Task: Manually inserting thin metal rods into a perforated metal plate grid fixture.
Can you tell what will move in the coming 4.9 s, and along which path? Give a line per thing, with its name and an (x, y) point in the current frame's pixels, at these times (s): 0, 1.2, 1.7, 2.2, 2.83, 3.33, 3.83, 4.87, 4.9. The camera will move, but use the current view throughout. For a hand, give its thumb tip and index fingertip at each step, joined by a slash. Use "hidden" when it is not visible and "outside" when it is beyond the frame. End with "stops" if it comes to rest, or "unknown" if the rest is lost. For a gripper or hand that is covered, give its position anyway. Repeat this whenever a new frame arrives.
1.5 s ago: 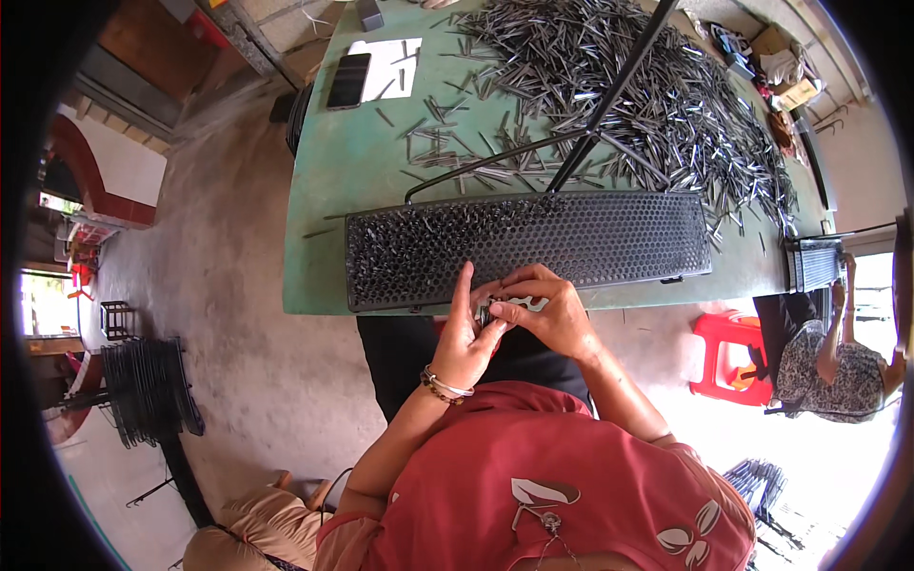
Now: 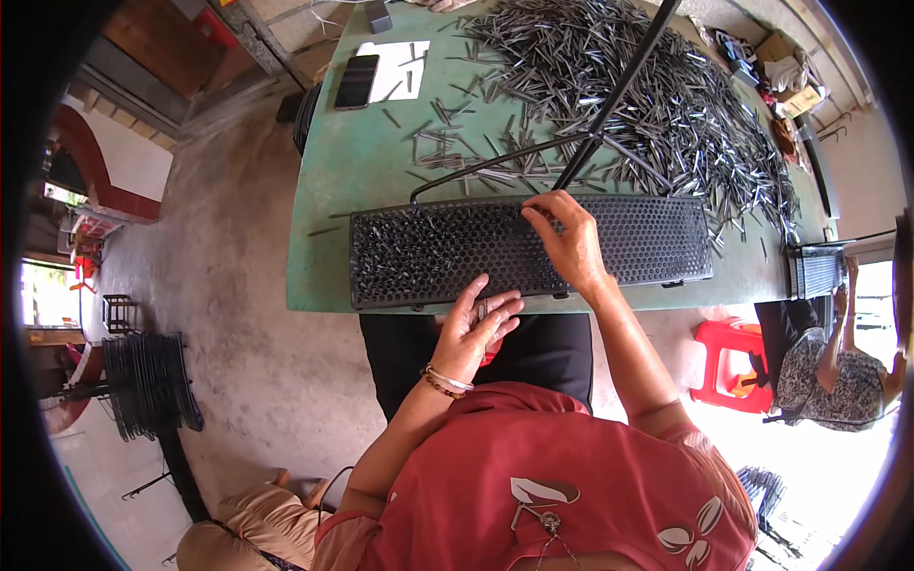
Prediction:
left hand: (499, 312)/(491, 276) (493, 336)/(474, 263) (501, 334)/(466, 263) (485, 328)/(460, 272) (468, 324)/(453, 281) (458, 328)/(447, 289) (370, 313)/(360, 296) (315, 250)/(322, 238) (314, 250)/(321, 240)
right hand: (532, 216)/(531, 205) (503, 307)/(505, 290) (506, 304)/(506, 292) (522, 229)/(526, 218) (516, 232)/(517, 220) (516, 236)/(517, 222) (534, 232)/(533, 216) (686, 260)/(694, 262) (685, 261)/(694, 263)

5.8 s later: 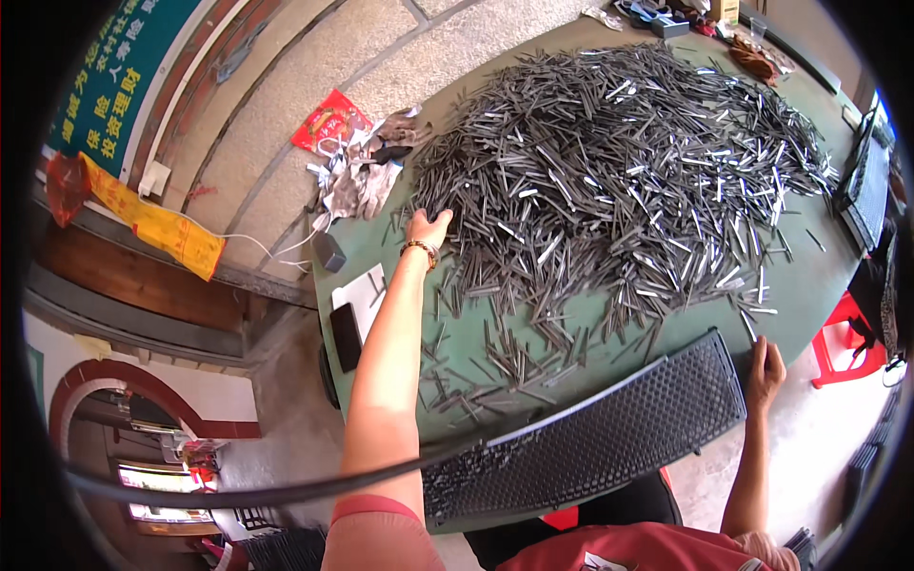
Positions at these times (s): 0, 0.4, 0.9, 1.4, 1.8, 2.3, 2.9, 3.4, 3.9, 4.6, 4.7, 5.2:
large handful of thin metal rods: hidden hidden hidden hidden (458, 201) (454, 269) (436, 270) (415, 285) (430, 288) (383, 468) (424, 498) (533, 528)
left hand: (450, 212)/(422, 213) (474, 185)/(443, 200) (489, 189)/(452, 196) (484, 186)/(459, 195) (475, 211)/(454, 222) (471, 287)/(445, 286) (455, 277)/(448, 287) (433, 276)/(435, 277) (446, 271)/(450, 278) (387, 456)/(408, 450) (437, 505)/(459, 493) (547, 536)/(562, 530)
right hand: (762, 340)/(756, 351) (765, 350)/(760, 361) (764, 350)/(759, 360) (765, 348)/(760, 360) (765, 348)/(759, 359) (764, 341)/(758, 353) (763, 340)/(758, 351) (766, 341)/(760, 348) (765, 340)/(759, 347) (769, 394)/(749, 388) (666, 456)/(646, 440) (521, 491)/(505, 492)

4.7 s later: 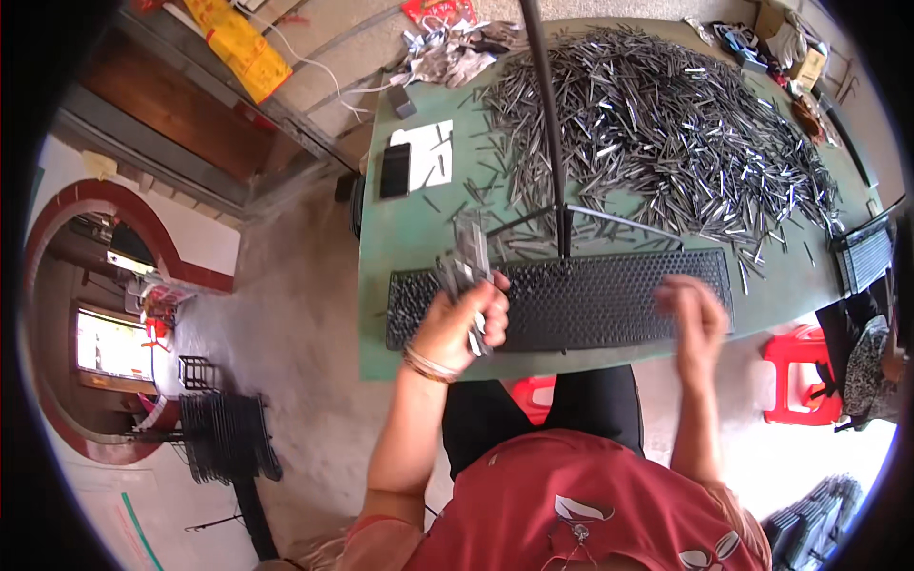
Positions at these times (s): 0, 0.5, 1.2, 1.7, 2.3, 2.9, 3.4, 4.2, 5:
large handful of thin metal rods: (468, 278) (545, 364) (545, 365) (538, 358) (531, 363) stops
left hand: (485, 283)/(501, 286) (558, 375)/(567, 379) (560, 381)/(570, 367) (550, 365)/(559, 360) (545, 372)/(550, 379) (542, 373)/(551, 381) (541, 374)/(550, 380) (541, 376)/(550, 378) (540, 376)/(548, 372)
right hand: (690, 287)/(671, 280) (552, 308)/(529, 316) (585, 303)/(578, 301) (572, 261)/(571, 249) (567, 291)/(572, 280) (568, 277)/(569, 272) (556, 272)/(552, 261) (552, 278)/(547, 268) (548, 285)/(543, 272)

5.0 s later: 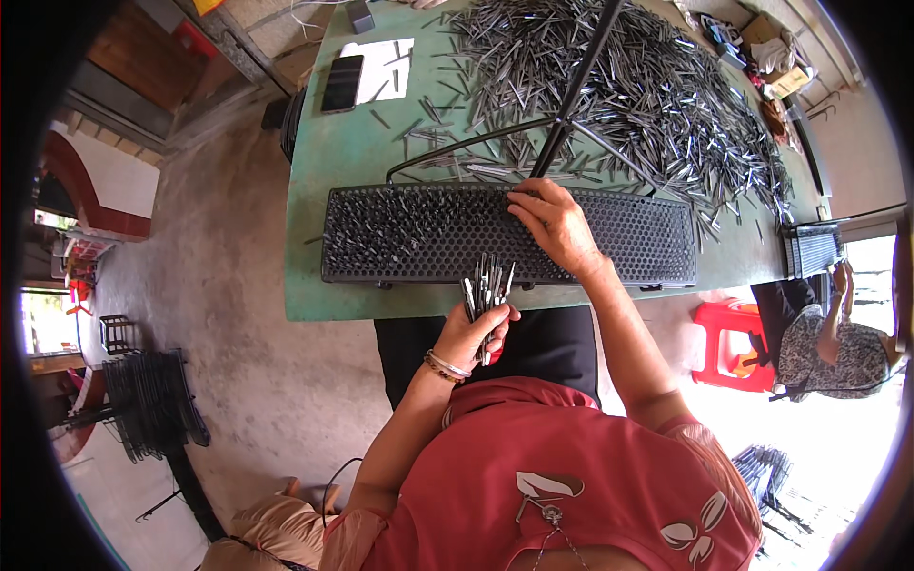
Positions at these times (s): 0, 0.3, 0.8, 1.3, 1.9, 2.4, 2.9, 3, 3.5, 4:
right hand: (519, 211)/(515, 197) (516, 213)/(513, 200) (502, 266)/(505, 268) (490, 203)/(493, 186) (465, 212)/(467, 195) (461, 220)/(460, 205) (460, 225)/(460, 212) (464, 224)/(463, 211) (484, 259)/(484, 257) (487, 260)/(491, 260)

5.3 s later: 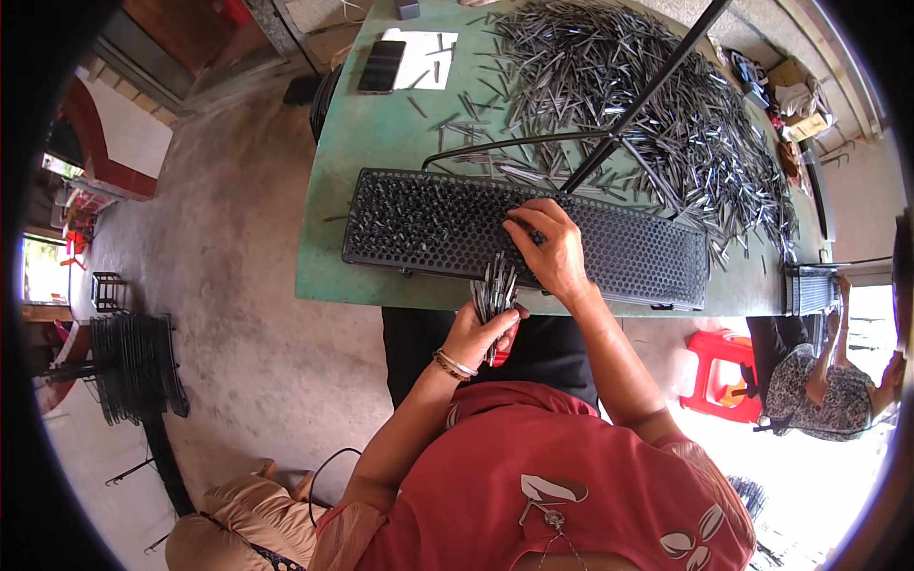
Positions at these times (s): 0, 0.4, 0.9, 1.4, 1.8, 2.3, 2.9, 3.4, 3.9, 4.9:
large handful of thin metal rods: hidden (484, 296) (491, 282) (495, 292) (495, 301) (480, 295) (476, 288) (475, 286) stops
right hand: (514, 227)/(517, 213) (572, 248)/(577, 236) (577, 272)/(596, 244) (540, 256)/(538, 249) (508, 253)/(508, 254) (504, 218)/(505, 224) (496, 241)/(498, 247) (510, 197)/(513, 192) (492, 201)/(494, 189) (490, 217)/(485, 203)

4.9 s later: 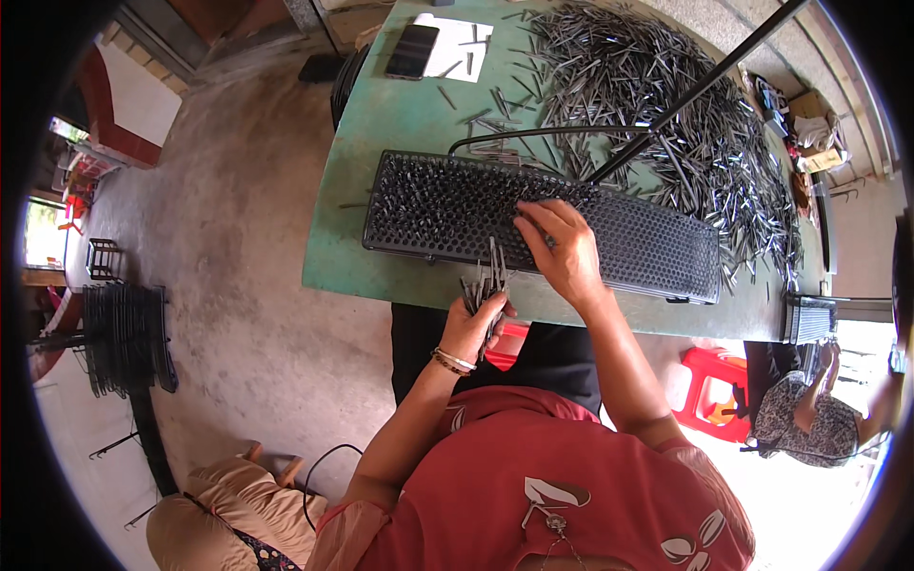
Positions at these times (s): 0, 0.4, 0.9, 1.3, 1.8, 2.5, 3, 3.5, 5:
right hand: (520, 223)/(516, 208) (503, 258)/(510, 251) (511, 204)/(509, 192) (512, 210)/(516, 193) (513, 214)/(519, 199) (499, 219)/(500, 202) (501, 221)/(501, 204) (509, 212)/(511, 185) (500, 226)/(495, 213)

